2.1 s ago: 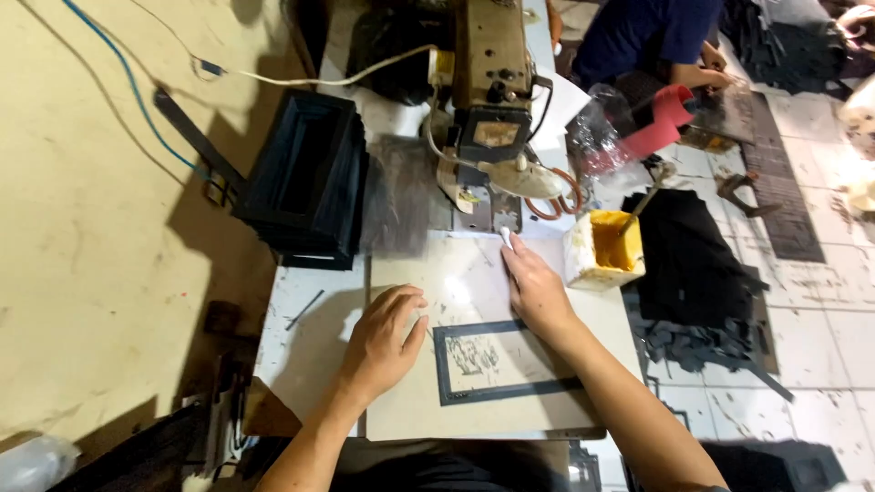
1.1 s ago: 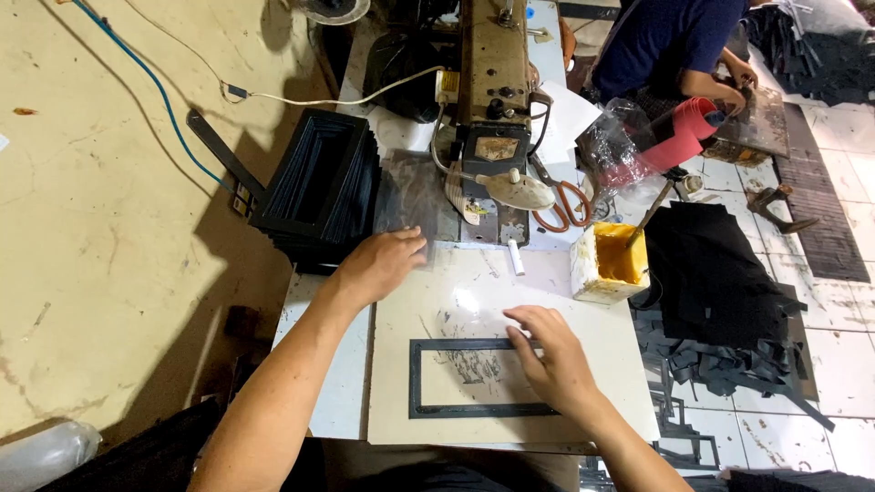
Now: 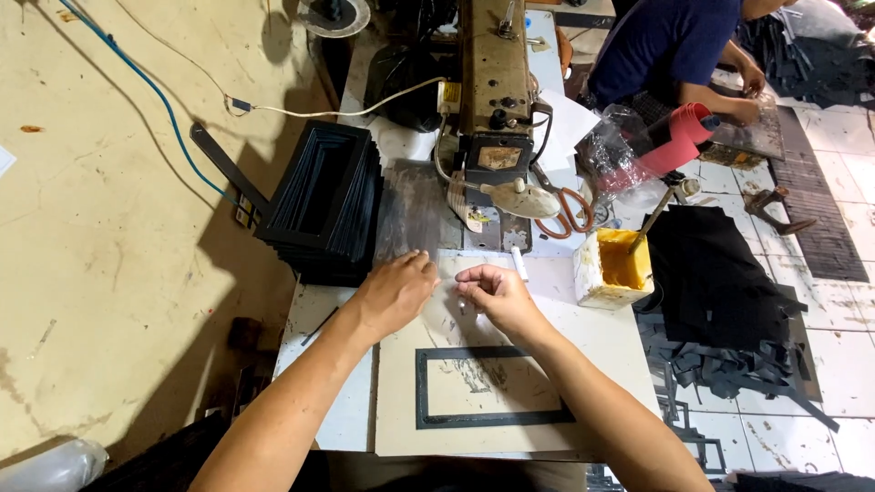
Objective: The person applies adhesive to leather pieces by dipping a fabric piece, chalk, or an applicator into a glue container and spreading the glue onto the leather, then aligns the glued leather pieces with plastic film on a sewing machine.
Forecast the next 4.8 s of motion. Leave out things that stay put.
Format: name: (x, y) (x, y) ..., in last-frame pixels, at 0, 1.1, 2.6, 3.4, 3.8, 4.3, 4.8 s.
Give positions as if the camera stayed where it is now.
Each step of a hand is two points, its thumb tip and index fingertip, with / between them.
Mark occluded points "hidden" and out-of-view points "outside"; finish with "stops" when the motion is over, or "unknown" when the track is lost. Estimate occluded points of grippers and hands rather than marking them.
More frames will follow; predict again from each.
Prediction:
clear plastic window sheet: (455, 307) (460, 317) (459, 322) (504, 394) (539, 448) outside (501, 463)
thin clear protective film: hidden hidden (449, 315) (405, 186) (400, 178) hidden hidden
left hand: (432, 283)/(426, 269) (342, 142)/(341, 134) (439, 306)/(445, 294) (372, 153)/(374, 150) (374, 162)/(387, 159) outside/(540, 404) (424, 454)/(425, 462)
right hand: (463, 286)/(456, 281) (484, 292)/(478, 300) (458, 303)/(461, 292) (525, 383)/(514, 369) (718, 490)/(725, 487) outside (595, 456)/(592, 454)

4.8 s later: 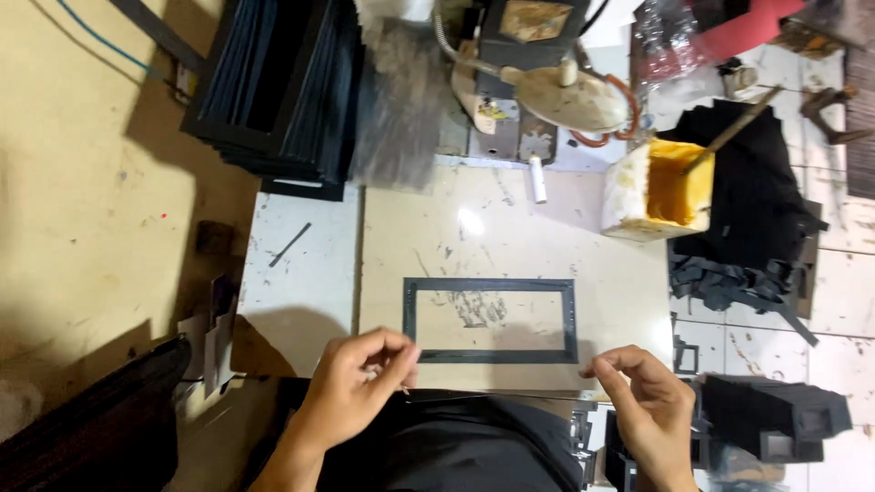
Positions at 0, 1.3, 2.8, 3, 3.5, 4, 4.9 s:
black rectangular leather frame: (489, 320) (489, 320) (486, 317) (486, 319) (502, 325) (481, 325) (456, 338)
clear plastic window sheet: (499, 376) (499, 316) (485, 314) (486, 317) (504, 324) (481, 325) (449, 340)
left hand: (415, 360)/(416, 365) (420, 323)/(407, 334) (418, 317)/(403, 334) (416, 318)/(398, 335) (492, 393)/(494, 354) (441, 398)/(433, 363) (428, 366)/(413, 362)
right hand: (603, 368)/(599, 365) (568, 330)/(575, 334) (563, 326)/(572, 334) (563, 328)/(576, 338) (511, 355)/(549, 312) (556, 360)/(604, 315) (424, 303)/(443, 240)

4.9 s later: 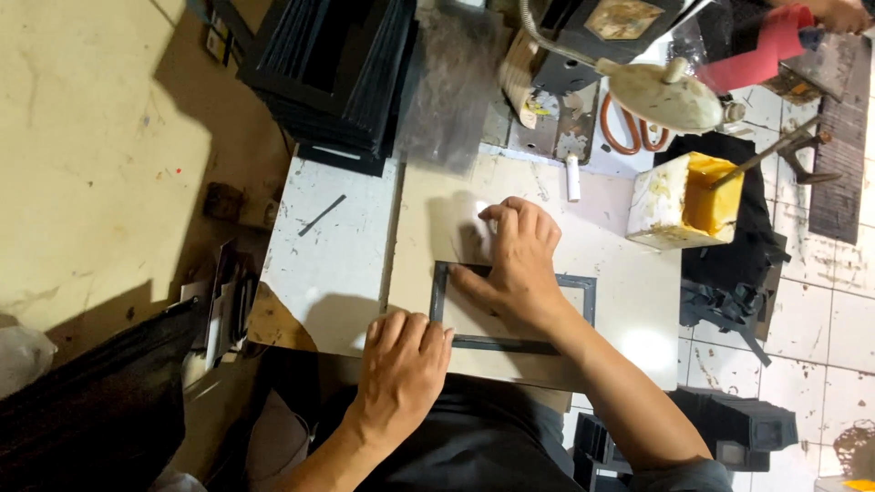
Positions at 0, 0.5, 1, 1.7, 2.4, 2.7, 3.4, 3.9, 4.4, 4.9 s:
black rectangular leather frame: (513, 310) (531, 304) (547, 302) (551, 302) (600, 308) (600, 308) (603, 332) (647, 342) (555, 298) (532, 298)
clear plastic window sheet: (513, 310) (543, 304) (560, 301) (558, 302) (600, 308) (600, 308) (603, 332) (647, 342) (555, 298) (532, 298)
left hand: (453, 339)/(438, 334) (494, 299)/(487, 271) (551, 315)/(545, 278) (584, 346)/(578, 277) (431, 270)/(422, 231) (450, 267)/(448, 230) (485, 284)/(471, 266) (511, 286)/(507, 254) (480, 371)/(476, 336) (464, 382)/(462, 343)
right hand: (455, 277)/(485, 216) (529, 272)/(566, 235) (577, 281)/(619, 256) (590, 322)/(630, 289) (610, 260)/(590, 206) (547, 283)/(595, 206) (546, 322)/(563, 284) (528, 382)/(572, 322) (488, 330)/(538, 260) (596, 325)/(662, 270)

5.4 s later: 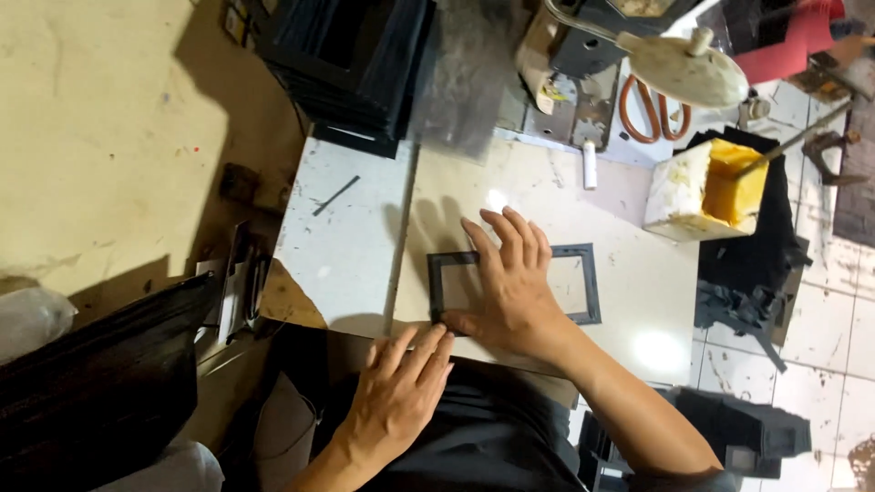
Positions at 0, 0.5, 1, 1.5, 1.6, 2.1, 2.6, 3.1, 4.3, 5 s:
black rectangular leather frame: (514, 287) (509, 290) (507, 288) (494, 301) (490, 302) (504, 303) (677, 380) (627, 468) (534, 463) hidden
clear plastic window sheet: (514, 287) (509, 290) (507, 288) (494, 301) (490, 302) (504, 303) (677, 380) (627, 468) (534, 463) hidden
left hand: (450, 374)/(446, 335) (444, 304)/(440, 266) (441, 298)/(437, 258) (436, 299)/(413, 256) (433, 301)/(410, 261) (442, 295)/(430, 275) (682, 387)/(677, 315) (571, 320)/(576, 306) (557, 304)/(556, 292) (632, 418)/(649, 354)
right hand: (445, 320)/(469, 219) (450, 261)/(485, 189) (578, 253)/(629, 197) (526, 226)/(548, 175) (533, 241)/(544, 183) (563, 312)/(580, 254) (751, 434)/(758, 433) outside (477, 487)/outside (761, 269)/(676, 218)

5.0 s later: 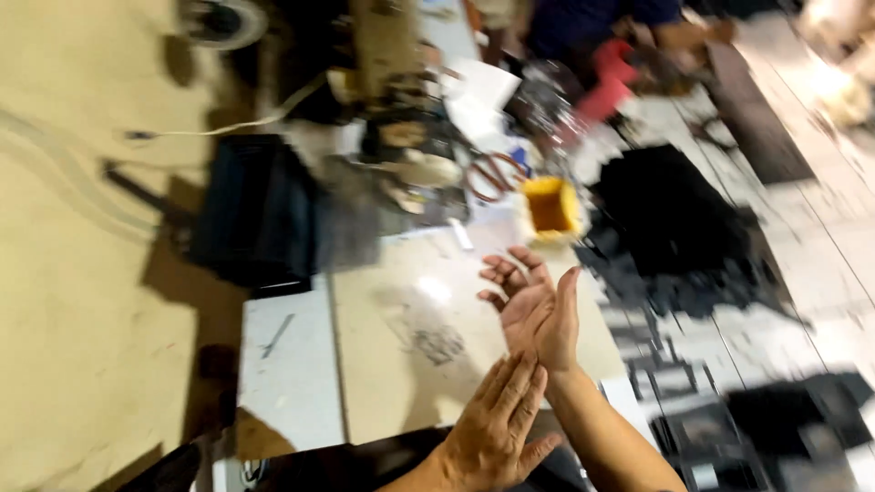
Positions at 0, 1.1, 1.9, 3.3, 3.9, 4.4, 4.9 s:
black rectangular leather frame: (235, 205) (223, 198) (459, 339) (478, 326) stops
small white glue applicator stick: (461, 234) (508, 284) (562, 194) (470, 255) (454, 254) (456, 277) (458, 303)
left hand: (556, 439)/(540, 370) (231, 222)/(226, 207) (428, 352)/(407, 301) (443, 336)/(424, 265) (443, 332)/(422, 259) stops
right hand: (579, 266)/(509, 253) (515, 291)/(515, 278) (563, 192)/(564, 181) (479, 251)/(475, 244) (458, 251)/(457, 246) (461, 277)/(461, 267) (465, 306)/(459, 291)

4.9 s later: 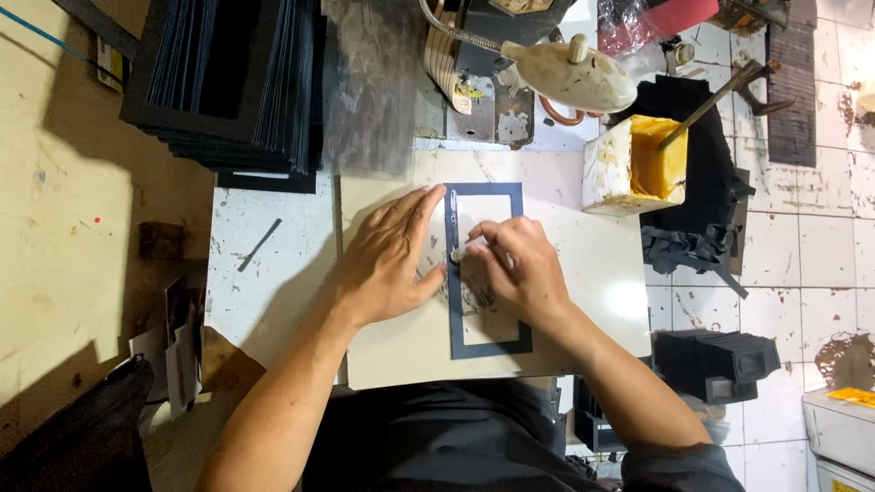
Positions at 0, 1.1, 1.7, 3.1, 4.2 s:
black rectangular leather frame: (488, 271) (485, 260) (479, 292) (518, 277) (519, 274)
small white glue applicator stick: (472, 247) (585, 286) (618, 133) (459, 240) (540, 280)
left hand: (441, 268)/(434, 183) (440, 261)/(432, 178) (415, 331)/(418, 329) (433, 279)/(432, 228) (434, 274)/(432, 234)
right hand: (476, 250)/(474, 232) (600, 296)/(601, 278) (621, 129)/(626, 118) (469, 238)/(466, 224) (551, 287)/(544, 272)

